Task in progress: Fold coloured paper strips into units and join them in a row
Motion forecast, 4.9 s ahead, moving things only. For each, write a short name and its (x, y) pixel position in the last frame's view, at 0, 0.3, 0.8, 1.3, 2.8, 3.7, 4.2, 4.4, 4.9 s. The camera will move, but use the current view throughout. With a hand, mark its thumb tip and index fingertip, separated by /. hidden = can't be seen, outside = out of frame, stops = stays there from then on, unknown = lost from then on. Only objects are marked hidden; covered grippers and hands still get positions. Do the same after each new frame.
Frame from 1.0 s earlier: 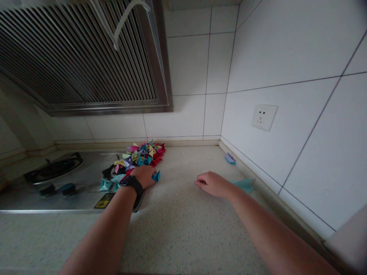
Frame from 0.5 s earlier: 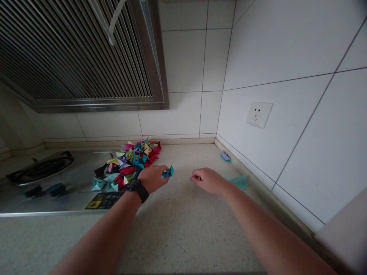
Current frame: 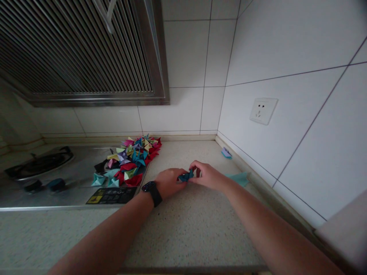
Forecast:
blue folded paper piece: (186, 176) (185, 175) (184, 170) (184, 173) (183, 167) (185, 172) (188, 183) (188, 181) (188, 185)
left hand: (186, 182)/(190, 176) (185, 179)/(188, 174) (188, 179)/(186, 166) (188, 179)/(188, 171) (188, 175)/(186, 168) (189, 173)/(187, 174) (192, 185)/(188, 184) (191, 182)/(188, 184) (191, 184)/(188, 188)
right hand: (190, 182)/(190, 172) (191, 175)/(192, 172) (190, 173)/(192, 170) (190, 173)/(191, 170) (192, 171)/(195, 169) (190, 170)/(190, 170) (188, 173)/(190, 174) (190, 171)/(192, 173) (189, 177)/(193, 179)

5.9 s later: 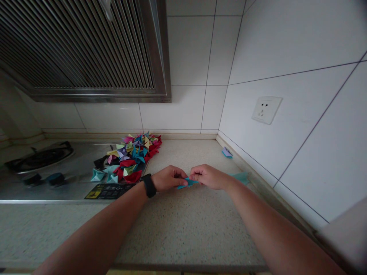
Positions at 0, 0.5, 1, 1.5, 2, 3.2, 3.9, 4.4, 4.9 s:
blue folded paper piece: (188, 183) (189, 186) (190, 187) (191, 187) (190, 186) (181, 170) (184, 168) (186, 165) (181, 166)
left hand: (189, 185)/(187, 186) (188, 185)/(191, 183) (187, 186)/(191, 187) (187, 186)/(190, 185) (189, 193)/(190, 186) (187, 171)/(189, 170) (189, 173)/(190, 165) (186, 170)/(190, 162) (183, 168)/(186, 164)
right hand: (190, 178)/(194, 183) (190, 183)/(197, 187) (196, 184)/(192, 186) (201, 185)/(193, 187) (199, 188)/(194, 186) (189, 169)/(191, 170) (190, 170)/(189, 164) (192, 166)/(189, 162) (193, 166)/(191, 160)

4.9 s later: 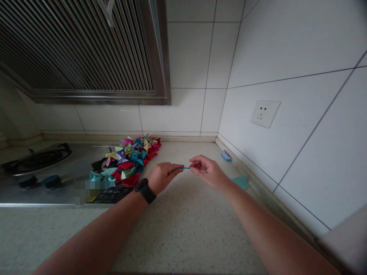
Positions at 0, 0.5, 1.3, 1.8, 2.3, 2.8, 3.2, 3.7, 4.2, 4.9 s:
blue folded paper piece: (180, 169) (183, 171) (185, 173) (187, 171) (189, 170) (188, 172) (187, 174) (186, 176) (186, 177) (188, 193)
left hand: (182, 171)/(185, 167) (184, 173)/(187, 175) (184, 176)/(185, 178) (185, 174)/(186, 178) (185, 173)/(188, 176) (186, 175)/(188, 176) (186, 177)/(187, 180) (187, 177)/(185, 180) (187, 180)/(185, 183) (185, 189)/(185, 190)
right hand: (192, 169)/(190, 163) (189, 171)/(190, 173) (190, 170)/(192, 174) (187, 175)/(191, 180) (189, 173)/(193, 179) (189, 174)/(192, 180) (188, 177)/(190, 183) (188, 178)/(192, 184) (188, 179)/(188, 177) (190, 190)/(188, 190)

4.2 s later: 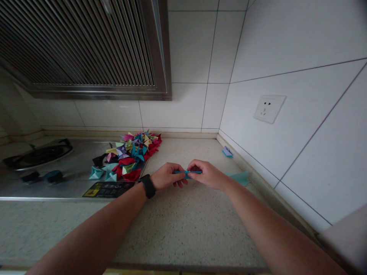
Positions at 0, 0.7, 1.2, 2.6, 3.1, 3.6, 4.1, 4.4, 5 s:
blue folded paper piece: (187, 173) (189, 188) (191, 189) (188, 187) (188, 186) (187, 184) (187, 182) (188, 191) (190, 191)
left hand: (189, 175)/(186, 179) (186, 185)/(186, 186) (187, 188)/(186, 187) (180, 187)/(183, 185) (179, 186)/(183, 185) (184, 190)/(183, 185) (184, 181)/(183, 182) (185, 187)/(183, 190) (186, 189)/(184, 187)
right hand: (189, 175)/(189, 173) (191, 185)/(189, 185) (193, 187)/(190, 186) (198, 187)/(194, 186) (198, 187)/(194, 186) (198, 182)/(192, 181) (191, 180)/(189, 180) (192, 189)/(190, 189) (194, 190)/(192, 189)

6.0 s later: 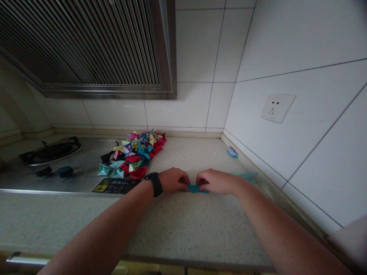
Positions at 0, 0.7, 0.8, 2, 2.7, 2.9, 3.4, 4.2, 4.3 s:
blue folded paper piece: (194, 189) (194, 189) (194, 189) (194, 169) stops
left hand: (187, 190)/(189, 187) (182, 189)/(188, 187) (183, 189)/(188, 187) (193, 168)/(191, 174) (193, 166)/(193, 172) (193, 166)/(192, 173) (192, 163)/(192, 170) (194, 167)/(187, 167) (194, 167)/(187, 167)
right hand: (202, 190)/(199, 189) (207, 190)/(203, 190) (205, 190)/(203, 190) (193, 165)/(193, 170) (195, 164)/(198, 170) (195, 164)/(196, 171) (194, 166)/(195, 169) (196, 171)/(196, 173) (196, 171)/(196, 173)

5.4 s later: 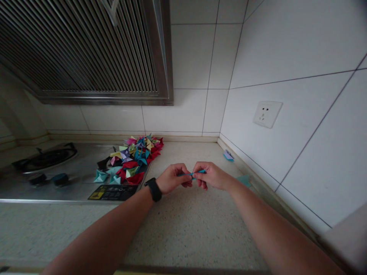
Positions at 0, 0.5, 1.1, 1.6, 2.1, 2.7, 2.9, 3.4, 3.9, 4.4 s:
blue folded paper piece: (192, 174) (191, 175) (188, 171) (189, 169) (185, 164) (190, 174) (191, 174) stops
left hand: (194, 177)/(187, 176) (190, 175)/(187, 177) (183, 167)/(181, 172) (181, 162)/(181, 168) (184, 165)/(186, 170) (190, 173)/(187, 179) (191, 173)/(189, 178) (190, 173)/(190, 177) (190, 171)/(186, 178) (192, 175)/(189, 181)
right hand: (193, 175)/(195, 176) (193, 175)/(194, 176) (197, 169)/(196, 171) (197, 168)/(197, 168) (194, 167)/(194, 167) (190, 172)/(191, 178) (190, 170)/(189, 177) (191, 170)/(189, 176) (191, 170)/(192, 178) (190, 167)/(193, 176)

